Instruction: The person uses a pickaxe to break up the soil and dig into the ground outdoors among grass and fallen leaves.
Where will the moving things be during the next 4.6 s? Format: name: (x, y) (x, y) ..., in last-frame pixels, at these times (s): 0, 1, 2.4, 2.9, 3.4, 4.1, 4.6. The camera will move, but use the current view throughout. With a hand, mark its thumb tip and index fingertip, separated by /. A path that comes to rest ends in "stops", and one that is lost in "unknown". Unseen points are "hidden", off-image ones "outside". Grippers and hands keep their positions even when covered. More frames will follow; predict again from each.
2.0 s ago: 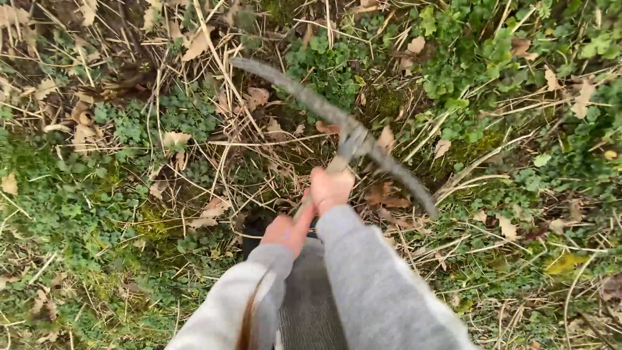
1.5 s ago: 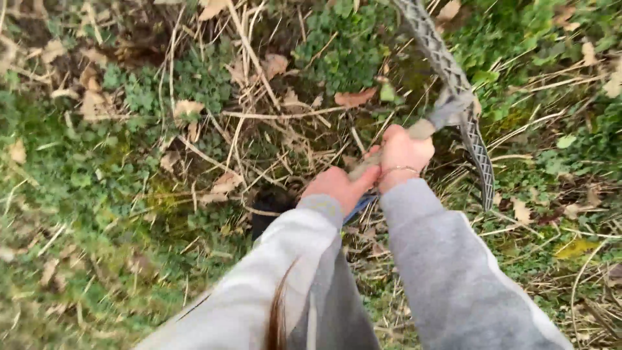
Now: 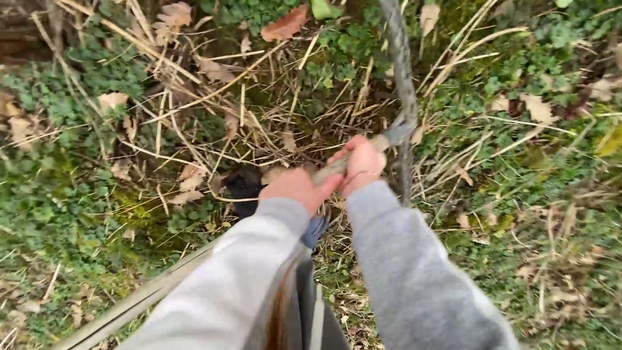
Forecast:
wooden-handled rake with gray pickaxe-shaped head: (393, 135) (376, 102) (157, 225) (195, 155) (167, 186) (105, 248) (3, 337)
left hand: (335, 167)/(307, 195) (335, 170)/(313, 198) (137, 286)/(133, 300) (170, 215)/(186, 224) (138, 247)/(151, 257) (76, 310)/(90, 316) outside
right hand: (343, 149)/(350, 147) (381, 129)/(408, 85) (151, 275)/(134, 260) (204, 199)/(178, 178) (172, 219)/(163, 204) (117, 276)/(104, 263) outside

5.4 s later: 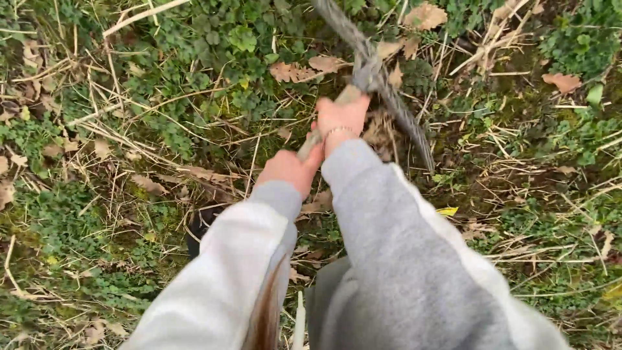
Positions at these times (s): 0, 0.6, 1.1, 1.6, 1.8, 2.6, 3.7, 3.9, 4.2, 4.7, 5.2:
wooden-handled rake with gray pickaxe-shaped head: (358, 86) (290, 182) (307, 163) (252, 180) (315, 179) (344, 236) (287, 226) (243, 228) (252, 218) (214, 202) (166, 230)
left hand: (328, 149)/(305, 174) (238, 250)/(211, 276) (251, 212)/(228, 234) (204, 257)/(178, 275) (254, 245)/(230, 261) (300, 267)/(263, 266) (235, 264)/(202, 264) (190, 283)/(164, 290) (194, 280)/(175, 283) (159, 256)/(143, 265) (111, 285)/(96, 303)
right hand: (321, 106)/(350, 96) (245, 204)/(265, 195) (266, 177)/(283, 172) (207, 206)/(224, 194) (264, 199)/(285, 189) (300, 227)/(310, 227) (243, 228)/(256, 221) (199, 242)/(217, 234) (208, 231)/(227, 218) (173, 215)/(195, 210) (122, 254)/(140, 250)

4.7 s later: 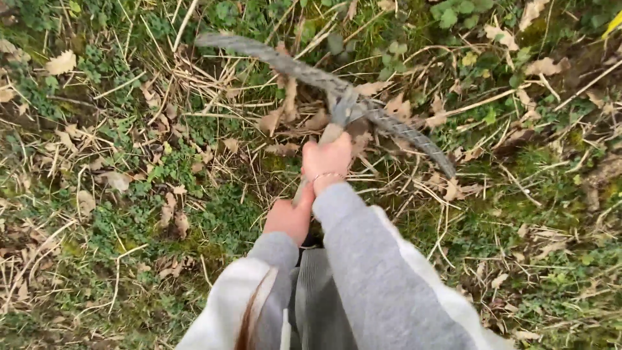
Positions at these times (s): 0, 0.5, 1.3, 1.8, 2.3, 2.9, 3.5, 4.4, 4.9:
wooden-handled rake with gray pickaxe-shaped head: (339, 119) (307, 173) (308, 185) (402, 159) (447, 150) (357, 165) (184, 178) (116, 173) (270, 125)
left hand: (317, 186)/(303, 213) (286, 240)/(281, 267) (298, 245)/(295, 281) (377, 226)/(354, 251) (406, 188)/(365, 210) (290, 191)/(274, 204) (137, 224)/(134, 245) (39, 241)/(53, 252) (191, 166)/(174, 182)
right hand: (309, 149)/(323, 142) (284, 201)/(296, 194) (294, 215)/(301, 206) (364, 191)/(377, 179) (394, 163)/(412, 159) (328, 167)/(348, 166) (154, 199)/(168, 192) (65, 189)/(98, 178) (252, 124)/(248, 128)

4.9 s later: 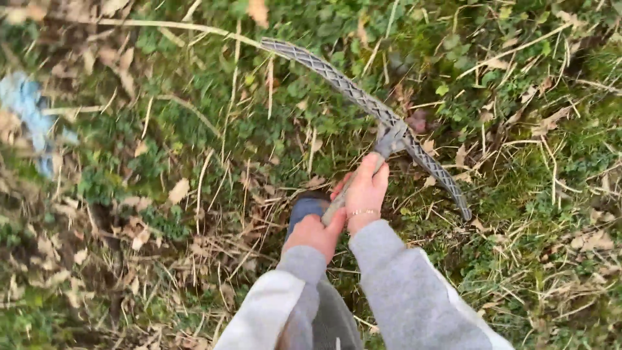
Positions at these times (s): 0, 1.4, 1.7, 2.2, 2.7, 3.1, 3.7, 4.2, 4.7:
wooden-handled rake with gray pickaxe-shaped head: (384, 147) (337, 53) (308, 110) outside (256, 138) outside (202, 103) outside (137, 19)
left hand: (346, 209)/(324, 231) (315, 111)/(300, 151) (289, 163)/(280, 200) (303, 51)/(295, 103) (231, 197)/(230, 230) (191, 51)/(214, 105) (177, 156)/(199, 194) (111, 32)/(161, 83) (109, 75)/(153, 118)
right hand: (371, 153)/(362, 159) (323, 59)/(320, 78) (294, 114)/(292, 129) outside/(317, 11) (241, 141)/(239, 155) outside/(203, 6) (192, 138)/(214, 126) (145, 16)/(140, 6) (156, 69)/(174, 52)

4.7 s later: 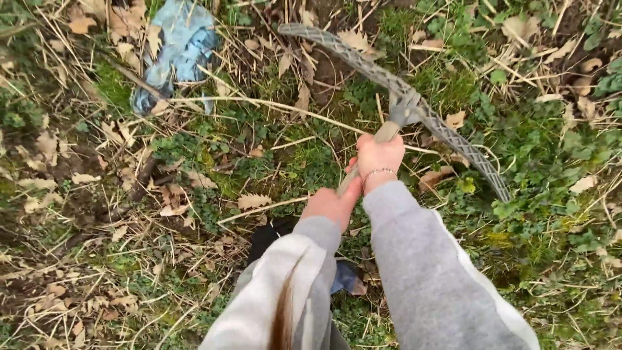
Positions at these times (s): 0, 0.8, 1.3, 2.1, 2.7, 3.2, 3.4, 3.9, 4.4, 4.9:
wooden-handled rake with gray pickaxe-shaped head: (396, 120) (335, 155) (561, 6) (390, 26) outside outside outside outside outside hidden
left hand: (363, 179)/(341, 206) (283, 220)/(255, 247) (488, 21)/(418, 80) (329, 66)/(291, 103) outside outside outside outside outside unknown
right hand: (359, 148)/(377, 137) (293, 176)/(305, 170) (472, 44)/(485, 46) (343, 31)/(350, 42) outside outside outside outside outside outside

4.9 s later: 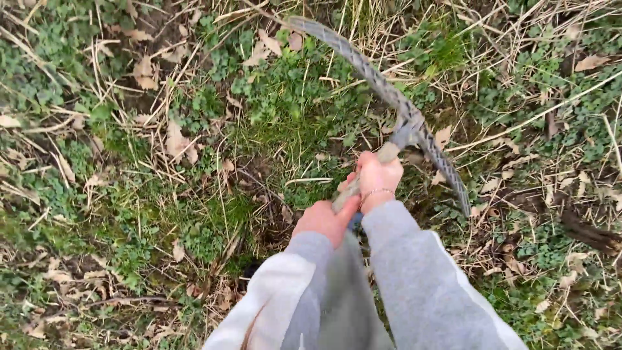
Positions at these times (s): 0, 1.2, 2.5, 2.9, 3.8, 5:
wooden-handled rake with gray pickaxe-shaped head: (398, 142) (416, 90) (359, 2) outside outside outside
left hand: (360, 199)/(334, 217) (379, 135)/(357, 173) (309, 57)/(291, 112) outside outside outside
right hand: (357, 165)/(366, 157) (376, 121)/(382, 117) (319, 46)/(328, 42) outside outside outside

